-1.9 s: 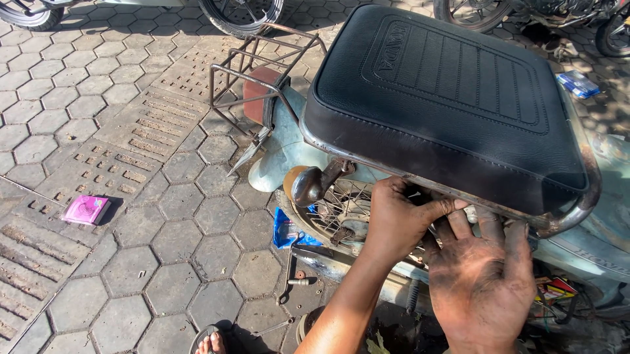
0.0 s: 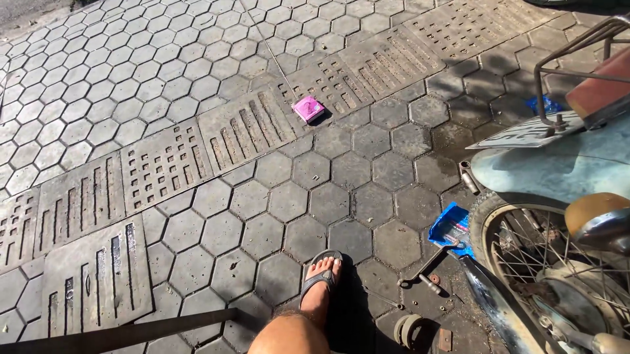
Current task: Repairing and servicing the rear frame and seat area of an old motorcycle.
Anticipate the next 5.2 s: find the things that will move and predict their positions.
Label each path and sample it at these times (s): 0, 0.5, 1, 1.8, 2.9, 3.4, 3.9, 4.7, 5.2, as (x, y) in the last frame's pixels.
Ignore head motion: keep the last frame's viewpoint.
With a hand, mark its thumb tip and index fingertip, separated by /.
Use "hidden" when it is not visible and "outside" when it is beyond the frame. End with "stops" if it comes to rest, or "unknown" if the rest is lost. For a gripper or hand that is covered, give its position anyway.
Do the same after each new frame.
rusty metal bracket plate: (445, 339) (445, 339) (445, 339) (423, 342) hidden hidden hidden hidden hidden
left hand: (338, 262)/(331, 256) (392, 268)/(392, 251) outside (426, 308)/(425, 302) (409, 307)/(407, 305) unknown

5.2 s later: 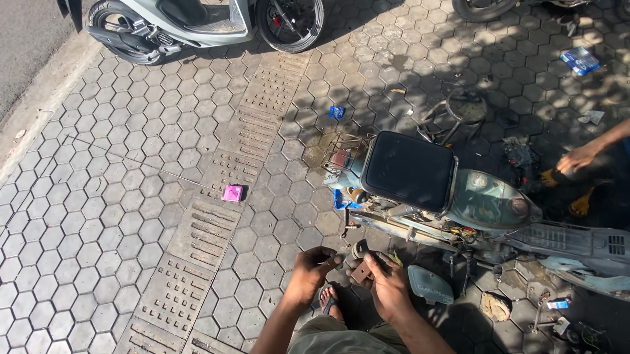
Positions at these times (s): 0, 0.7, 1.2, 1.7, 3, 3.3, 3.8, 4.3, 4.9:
rusty metal bracket plate: (362, 272) (358, 278) (367, 290) (375, 323) (421, 261) (388, 268) hidden hidden hidden
small gray metal bracket plate: (340, 261) (349, 266) (361, 278) (372, 317) hidden hidden hidden hidden hidden
left hand: (339, 259)/(338, 259) (347, 272)/(343, 272) (357, 276)/(353, 276) (366, 319)/(375, 307) (422, 258)/(418, 268) (401, 205)/(388, 202) (422, 174)/(418, 168) (326, 220)/(329, 216) (392, 169)/(388, 164)
right hand: (369, 258)/(364, 257) (361, 274)/(355, 276) (376, 283)/(369, 283) (387, 311)/(381, 315) (419, 258)/(430, 258) (386, 259)/(394, 264) (326, 258)/(324, 260) (339, 247)/(341, 251) (324, 234)/(329, 236)

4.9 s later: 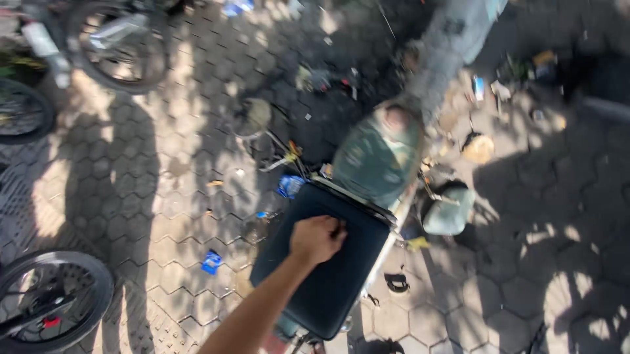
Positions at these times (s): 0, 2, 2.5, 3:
round metal stool: (253, 117) (253, 117) (253, 117) outside
left hand: (344, 231)/(333, 234) (267, 144)/(247, 140) (350, 107)/(361, 101) (336, 65)/(342, 57)
right hand: (389, 326)/(394, 318) (308, 245)/(309, 247) unknown

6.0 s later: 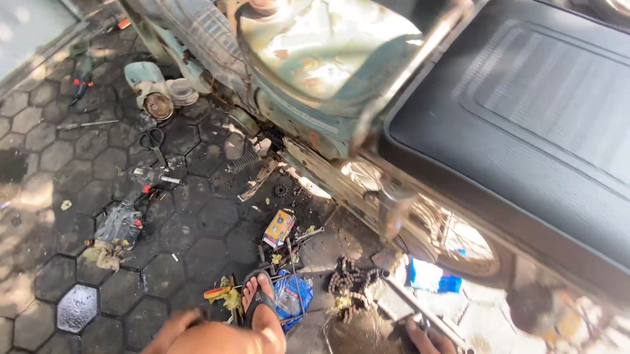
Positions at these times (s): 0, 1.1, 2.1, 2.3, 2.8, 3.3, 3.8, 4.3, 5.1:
rusty metal bracket plate: hidden (398, 267) (418, 245) (434, 216) hidden hidden hidden hidden hidden
small gray metal bracket plate: hidden (381, 255) (390, 234) hidden hidden hidden hidden hidden hidden
small open-end wrench: hidden (424, 278) (465, 264) (481, 247) (436, 254) (432, 251) (432, 253) (441, 251) (431, 257)
left hand: (193, 302)/(199, 300) (393, 267)/(393, 250) (406, 236)/(402, 233) (420, 211)/(420, 208) (424, 208)/(422, 216) (418, 197)/(409, 212) (417, 193)/(416, 203) (413, 197)/(412, 205) (417, 198)/(420, 205)
right hand: (413, 325)/(408, 329) (391, 284)/(396, 278) (435, 256)/(430, 259) (450, 227)/(449, 239) (475, 196)/(474, 195) (478, 197)/(477, 194) (471, 201)/(469, 196) (469, 200)/(464, 195) (467, 195)/(458, 194)

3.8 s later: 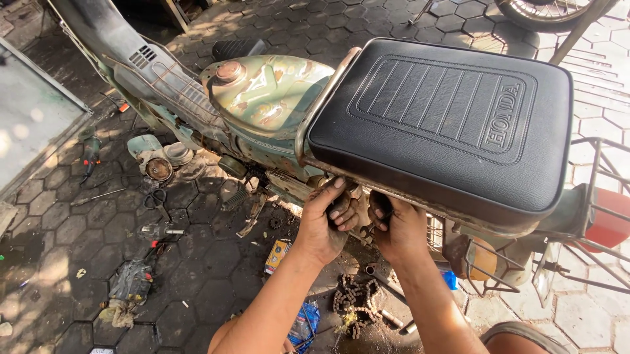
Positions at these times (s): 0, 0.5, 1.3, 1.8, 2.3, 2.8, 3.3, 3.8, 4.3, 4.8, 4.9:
small gray metal bracket plate: hidden hidden hidden hidden hidden hidden hidden (330, 198) (335, 274) (318, 277) (322, 277)
small open-end wrench: (370, 227) (377, 225) (370, 230) (370, 227) (373, 225) (389, 215) (392, 213) (388, 223) (390, 225) (393, 219) (396, 219)
left hand: (339, 181)/(341, 189) (342, 186)/(343, 192) (343, 185)/(345, 190) (344, 186)/(346, 193) (344, 183)/(342, 192) (337, 152)/(342, 179) (340, 153)/(346, 173) (310, 168)/(347, 198) (334, 254)/(345, 269) (322, 281)/(317, 281) (325, 283)/(319, 283)
right hand: (386, 182)/(388, 180) (386, 182)/(385, 180) (384, 179)/(379, 180) (389, 176)/(381, 180) (391, 177)/(386, 182) (402, 180)/(390, 181) (401, 182)/(390, 183) (400, 183)/(383, 184) (400, 183)/(390, 181) (404, 190)/(390, 196) (407, 190)/(390, 186)

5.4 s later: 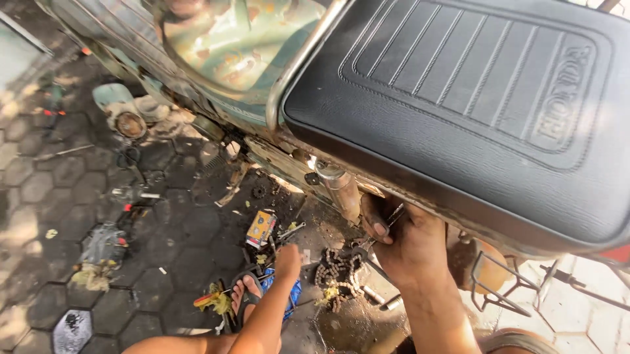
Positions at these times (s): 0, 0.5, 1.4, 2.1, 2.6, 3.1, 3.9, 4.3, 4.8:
small open-end wrench: (392, 216) (379, 230) (368, 223) hidden hidden hidden (354, 205) stops
left hand: (301, 252)/(293, 252) (343, 236)/(350, 227) (354, 173)/(349, 153) (358, 169)/(347, 146) (358, 165)/(337, 147) (357, 168)/(339, 144) (332, 173)/(331, 146) stops
right hand: (402, 179)/(382, 177) (398, 169)/(387, 170) (369, 174)/(376, 163) (372, 173)/(381, 154) (376, 169)/(384, 158) (370, 168)/(372, 162) (374, 167)/(387, 150) (366, 161)/(383, 150) (369, 159)/(383, 147)

